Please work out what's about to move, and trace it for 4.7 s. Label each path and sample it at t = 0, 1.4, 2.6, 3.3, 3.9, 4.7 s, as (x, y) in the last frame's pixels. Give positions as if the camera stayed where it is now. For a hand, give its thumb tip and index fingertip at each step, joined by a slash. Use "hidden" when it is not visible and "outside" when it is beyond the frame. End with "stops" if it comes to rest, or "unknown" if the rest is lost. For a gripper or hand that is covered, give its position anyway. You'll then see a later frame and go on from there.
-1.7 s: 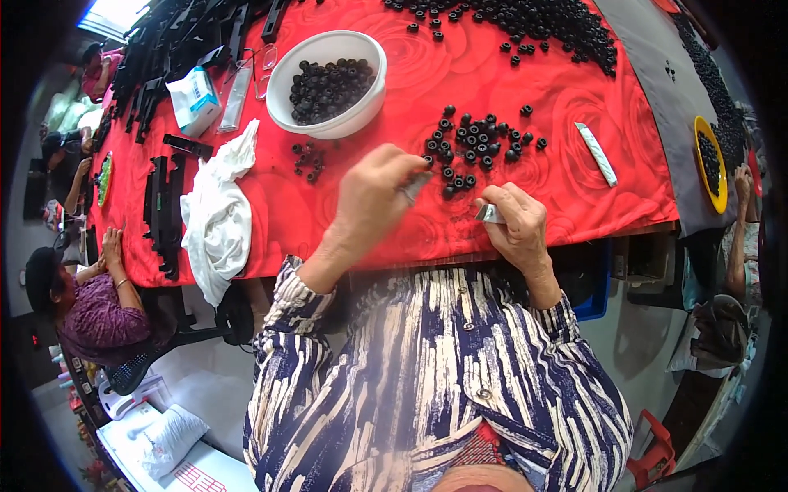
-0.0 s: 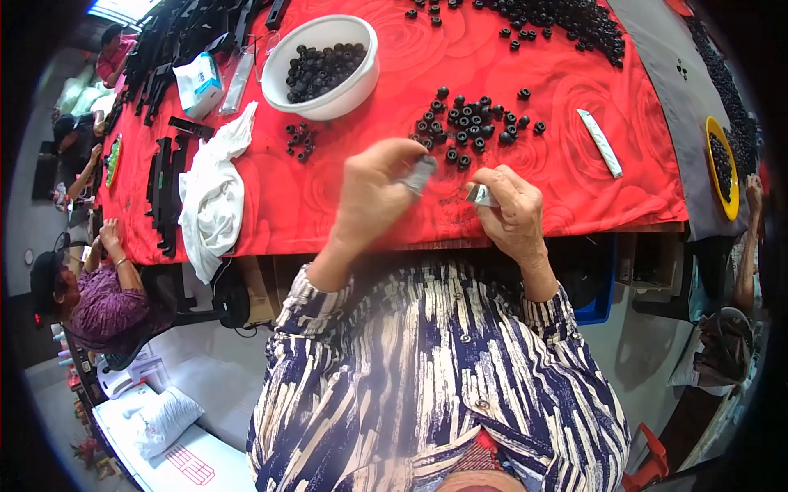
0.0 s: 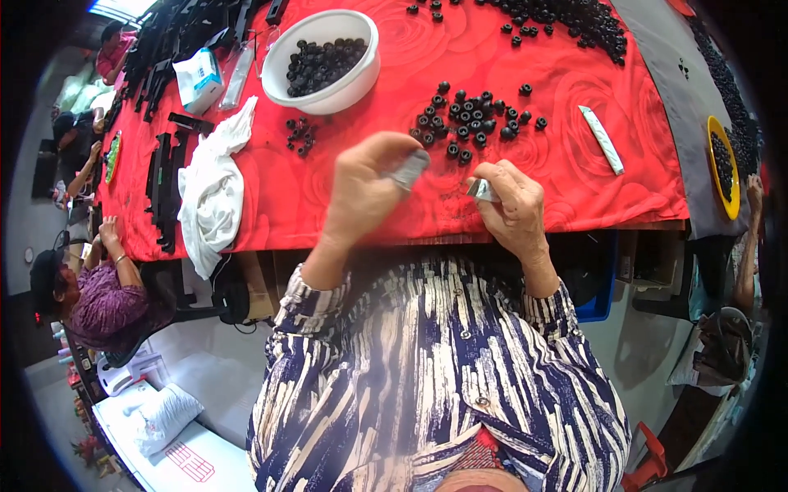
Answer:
small metal trimming knife: (480, 189) (489, 249) (497, 241) (471, 244) (469, 241) (480, 239)
black plastic bead: (421, 155) (456, 229) (453, 251) (456, 253) (456, 246) (450, 238)
left hand: (423, 162)/(418, 145) (442, 225)/(457, 226) (443, 259)/(458, 246) (443, 259)/(455, 242) (440, 250)/(456, 237) (435, 237)/(454, 231)
right hand: (477, 197)/(479, 179) (453, 242)/(456, 217) (473, 266)/(479, 218) (473, 252)/(471, 229) (469, 250)/(468, 229) (464, 255)/(464, 219)

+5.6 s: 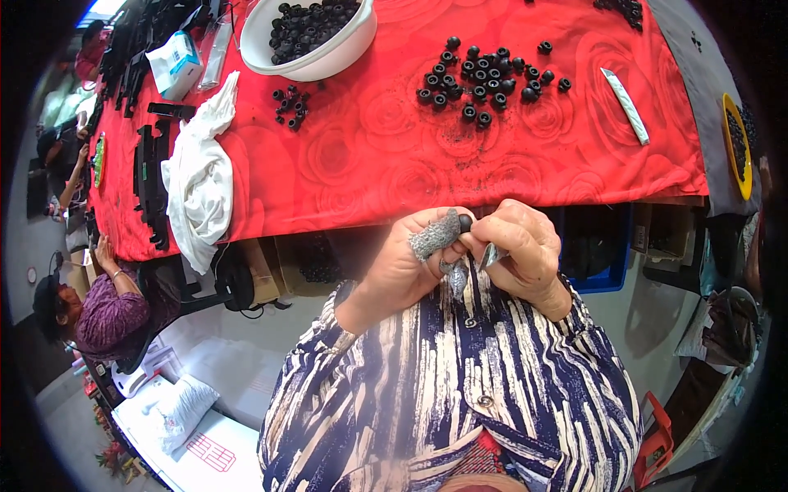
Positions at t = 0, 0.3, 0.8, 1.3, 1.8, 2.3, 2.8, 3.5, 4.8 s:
small metal trimming knife: (490, 256) (494, 220) (478, 221) (478, 221) (476, 232) (521, 174) (508, 177) (511, 174) (498, 255)
black plastic bead: (425, 96) (425, 96) (425, 96) (425, 96) (425, 96) (425, 96) (437, 104) (449, 137) (466, 234)
left hand: (447, 215)/(472, 214) (446, 229)/(464, 217) (446, 234)/(465, 218) (448, 228)/(463, 213) (449, 226)/(466, 215) (262, 50)/(266, 40) (418, 115)/(423, 100) (441, 152)/(442, 139) (448, 235)/(464, 227)
right hand: (466, 238)/(478, 227) (492, 230)/(489, 196) (483, 230)/(478, 205) (481, 229)/(479, 206) (469, 241)/(466, 203) (507, 180)/(515, 154) (500, 184)/(508, 157) (501, 181)/(508, 153) (465, 246)/(464, 220)

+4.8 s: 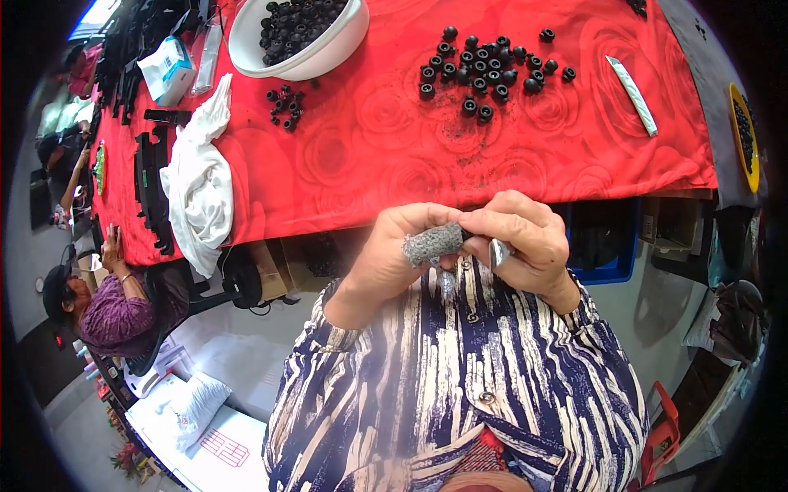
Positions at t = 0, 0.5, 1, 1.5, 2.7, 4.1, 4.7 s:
small metal trimming knife: (499, 252) (503, 226) (485, 219) (480, 219) (494, 233) (485, 226) (481, 225)
black plastic bead: (465, 231) (468, 232) (470, 231) (468, 231) (448, 223) (466, 237) (468, 234)
left hand: (448, 232)/(465, 222) (455, 241)/(469, 222) (452, 241)/(466, 216) (454, 237)/(465, 214) (430, 225)/(445, 210) (448, 242)/(463, 222) (449, 237)/(464, 218)
right hand: (466, 243)/(463, 218) (492, 243)/(488, 205) (486, 230)/(483, 204) (481, 229)/(480, 205) (491, 243)/(483, 223) (485, 234)/(483, 212) (481, 232)/(481, 211)

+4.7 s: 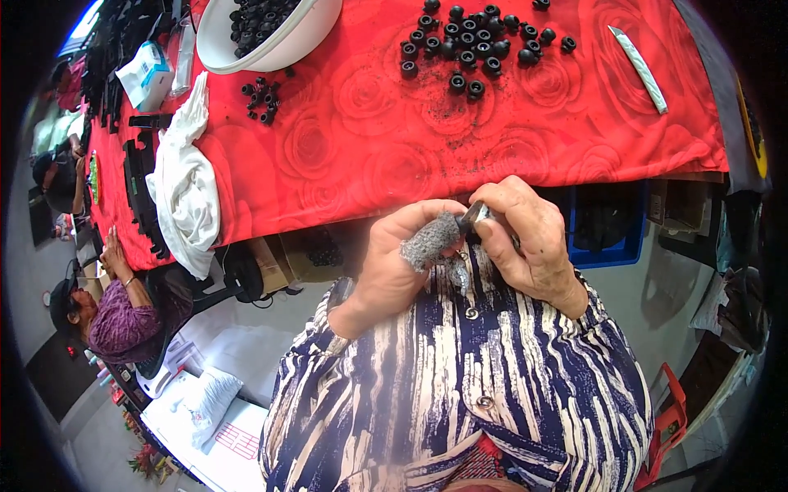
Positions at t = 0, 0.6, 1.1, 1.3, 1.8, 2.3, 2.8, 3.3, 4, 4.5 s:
small metal trimming knife: (478, 214) (477, 207) (494, 217) (499, 227) (493, 281) (507, 280) (491, 292) (494, 211) (481, 208) (479, 219)
black plastic bead: (463, 224) (463, 217) (458, 222) (458, 230) (471, 270) (471, 231) (463, 217) (462, 219) stops
left hand: (443, 228)/(459, 206) (442, 221)/(459, 201) (453, 245)/(451, 209) (451, 252)/(449, 213) (458, 270)/(471, 267) (450, 237)/(468, 213) (448, 225)/(466, 205) (446, 224)/(465, 206) (442, 224)/(462, 203) (439, 223)/(466, 214)
right hand: (477, 222)/(477, 198) (477, 215)/(477, 193) (461, 237)/(463, 208) (459, 242)/(460, 211) (476, 283)/(466, 257) (472, 246)/(477, 231) (466, 251)/(467, 237) (495, 221)/(489, 198) (482, 217)/(482, 194) (480, 229)/(478, 203)

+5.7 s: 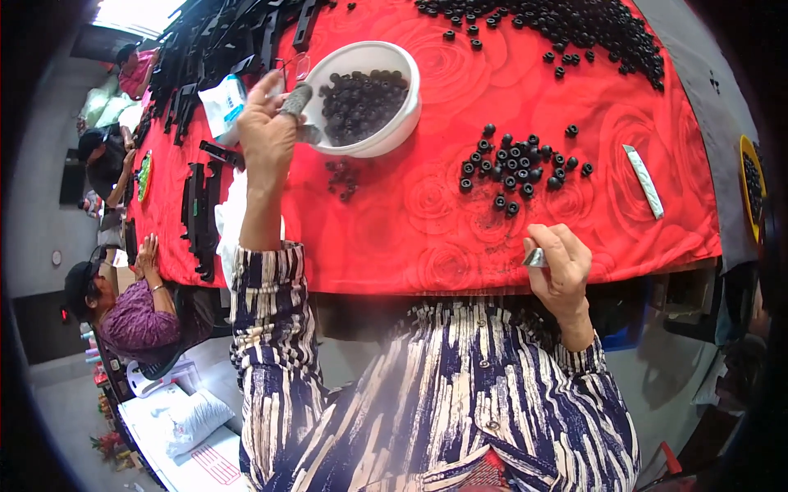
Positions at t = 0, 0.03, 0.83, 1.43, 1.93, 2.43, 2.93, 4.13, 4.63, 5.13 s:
small metal trimming knife: (534, 257) (533, 258) (527, 253) (510, 307) (510, 344) (515, 318) (502, 310) (477, 335) (495, 301) (492, 308)
black plastic bead: (465, 184) (465, 184) (481, 198) (487, 291) (487, 323) (487, 323) (488, 321) (477, 303) (482, 309) (482, 315)
left hand: (304, 92)/(304, 82) (300, 87)/(299, 79) (482, 199)/(469, 186) (470, 283)/(483, 281) (477, 322)/(491, 316) (480, 334)/(491, 315) (480, 332)/(489, 310) (467, 307)/(478, 296) (471, 317)/(483, 299) (472, 323)/(485, 305)
right hand: (526, 245)/(535, 229) (525, 245)/(534, 230) (523, 243)/(530, 230) (485, 300)/(486, 280) (481, 334)/(488, 311) (498, 335)/(506, 303) (501, 319)/(503, 300) (486, 335)/(484, 318) (495, 312)/(496, 291) (494, 321)/(493, 300)

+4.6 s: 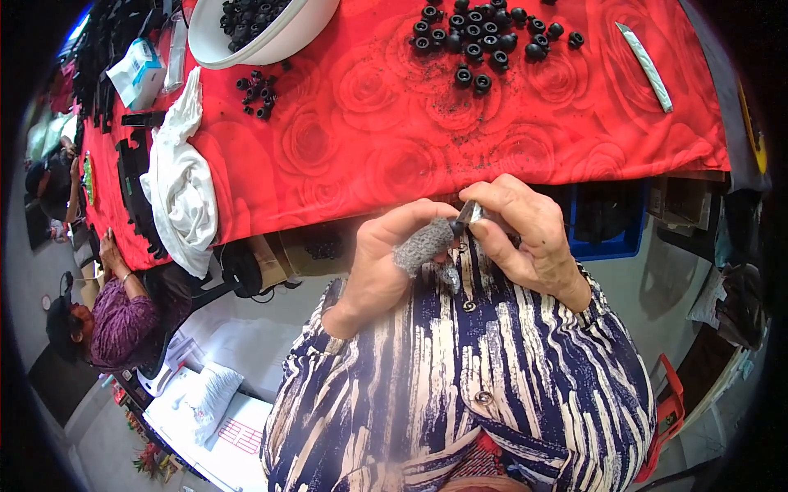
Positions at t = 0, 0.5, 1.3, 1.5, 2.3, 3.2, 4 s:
small metal trimming knife: (472, 213) (470, 222) (493, 278) (502, 278) (507, 268) (512, 252) (477, 223)
left hand: (443, 237)/(455, 211) (445, 245)/(460, 219) (444, 240)/(463, 230) (448, 232)/(470, 224) (449, 237)/(471, 234) (447, 246)/(463, 227) (450, 249)/(463, 226)
right hand: (474, 227)/(471, 199) (474, 238)/(469, 211) (455, 255)/(461, 226) (457, 251)/(466, 228) (454, 259)/(463, 234) (484, 263)/(488, 224) (482, 230)/(476, 208)

